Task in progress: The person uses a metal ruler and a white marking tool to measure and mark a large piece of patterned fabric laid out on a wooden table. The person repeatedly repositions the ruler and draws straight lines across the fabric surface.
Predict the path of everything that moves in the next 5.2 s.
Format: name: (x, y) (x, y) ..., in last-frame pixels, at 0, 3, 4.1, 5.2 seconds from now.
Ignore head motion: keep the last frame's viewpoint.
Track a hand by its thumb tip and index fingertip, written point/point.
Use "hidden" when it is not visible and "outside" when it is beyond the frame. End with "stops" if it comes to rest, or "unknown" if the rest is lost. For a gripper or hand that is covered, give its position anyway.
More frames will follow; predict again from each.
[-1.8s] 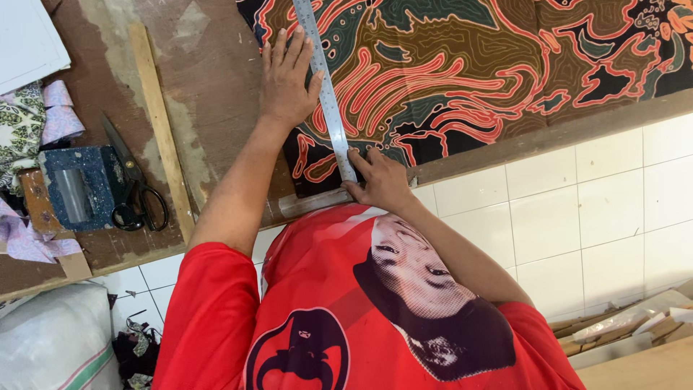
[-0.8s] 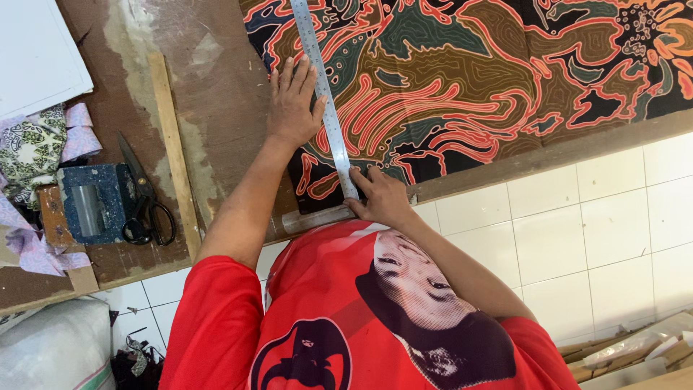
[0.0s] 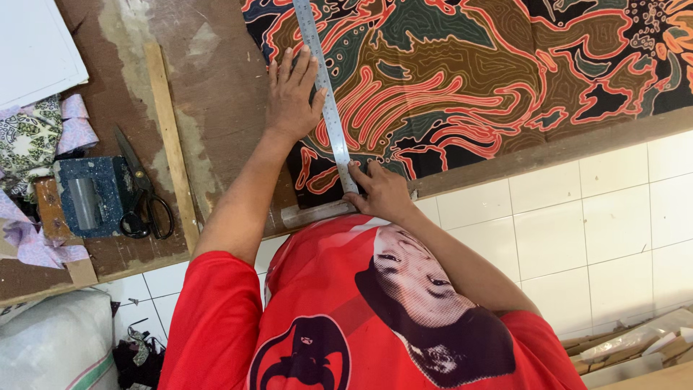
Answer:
long metal ruler: (327, 97) (333, 119) (325, 96) (332, 116)
right hand: (346, 199)/(350, 164) (362, 203)/(350, 183) (367, 203)/(352, 189) (372, 190)/(373, 173)

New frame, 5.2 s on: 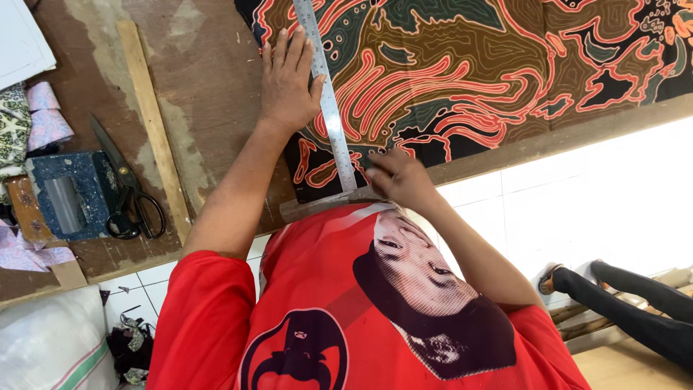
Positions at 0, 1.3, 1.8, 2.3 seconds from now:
white tailor's chalk: hidden (355, 52) outside hidden
left hand: (322, 76)/(308, 40) (327, 83)/(312, 43) (330, 95)/(316, 50) (332, 104)/(317, 53)
right hand: (370, 173)/(371, 155) (352, 53)/(357, 51) outside outside

